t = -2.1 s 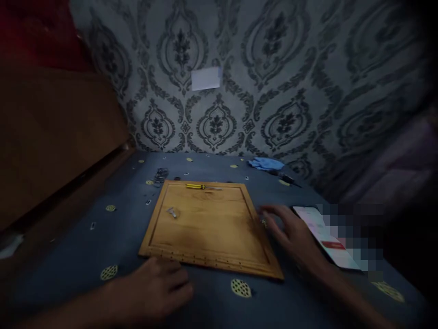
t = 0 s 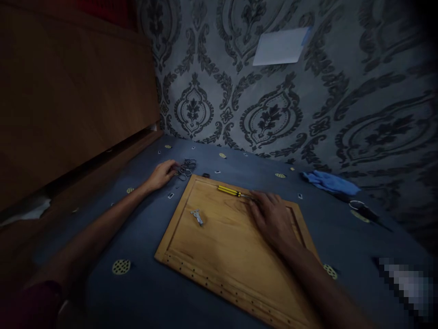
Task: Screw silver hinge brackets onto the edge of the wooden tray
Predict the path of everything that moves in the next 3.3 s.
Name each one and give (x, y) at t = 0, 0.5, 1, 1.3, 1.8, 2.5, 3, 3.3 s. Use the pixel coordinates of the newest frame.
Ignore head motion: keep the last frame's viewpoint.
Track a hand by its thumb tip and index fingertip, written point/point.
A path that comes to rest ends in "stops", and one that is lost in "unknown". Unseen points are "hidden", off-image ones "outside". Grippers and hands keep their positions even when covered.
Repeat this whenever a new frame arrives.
left hand: (180, 172)/(180, 166) (182, 197)/(184, 199) (189, 214)/(192, 212) (196, 229)/(197, 214) (200, 236)/(199, 214) (197, 235)/(197, 217) (192, 231)/(196, 215) (192, 231)/(195, 214)
right hand: (252, 201)/(247, 195) (212, 223)/(211, 225) (198, 228)/(198, 230) (199, 229)/(199, 233) (199, 233)/(197, 237) (195, 236)/(192, 239) (292, 270)/(294, 254) (301, 281)/(294, 263)

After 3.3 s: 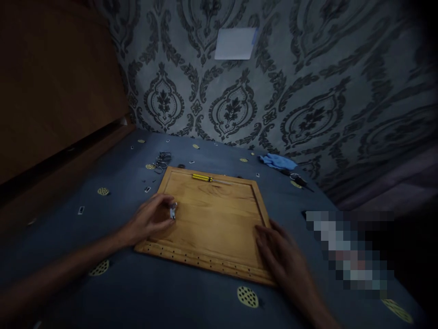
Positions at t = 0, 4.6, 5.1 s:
right hand: (260, 239)/(255, 228) (256, 228)/(257, 218) (266, 236)/(259, 226)

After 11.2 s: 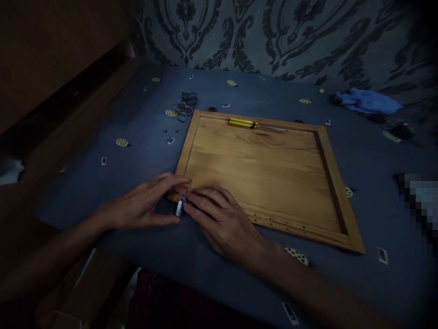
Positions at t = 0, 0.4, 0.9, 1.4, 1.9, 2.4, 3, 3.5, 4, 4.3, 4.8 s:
left hand: (180, 220)/(193, 181) (179, 220)/(194, 181) (180, 221)/(192, 181) (180, 221)/(192, 181) (180, 220)/(192, 184) (164, 141)/(167, 141) (173, 197)/(181, 177) (181, 227)/(187, 193) (180, 223)/(184, 195) stops

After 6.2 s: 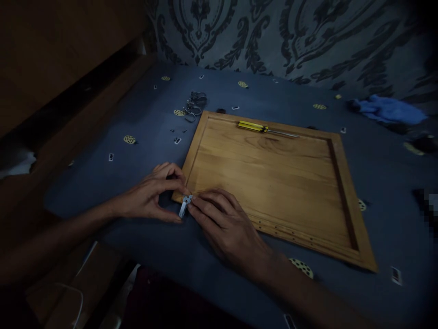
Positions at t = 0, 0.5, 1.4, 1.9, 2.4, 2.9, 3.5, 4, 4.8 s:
small dark screw: hidden hidden hidden hidden hidden (194, 172) (190, 196) stops
right hand: (197, 217)/(185, 207) (191, 152)/(183, 155) (177, 141)/(177, 141) (178, 136)/(173, 141) (181, 136)/(173, 142) (192, 173)/(193, 170) (189, 199)/(188, 181) (187, 197)/(183, 177) (184, 197)/(181, 174)

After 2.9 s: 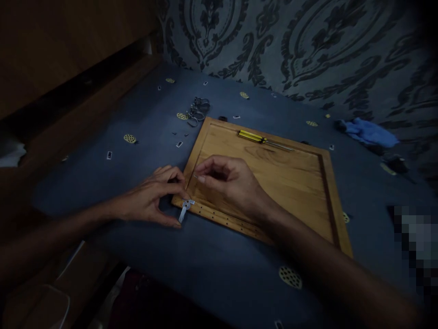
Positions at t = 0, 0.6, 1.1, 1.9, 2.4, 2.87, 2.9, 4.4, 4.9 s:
small dark screw: (196, 177) (191, 201) (189, 199) (188, 200) (188, 199) (187, 200) (187, 201) hidden hidden
right hand: (194, 178)/(195, 175) (190, 204)/(189, 185) (187, 201)/(184, 181) (184, 202)/(182, 178) (184, 201)/(184, 180) (183, 200)/(183, 182) (183, 200)/(183, 183) (197, 223)/(185, 211) (197, 220)/(184, 212)

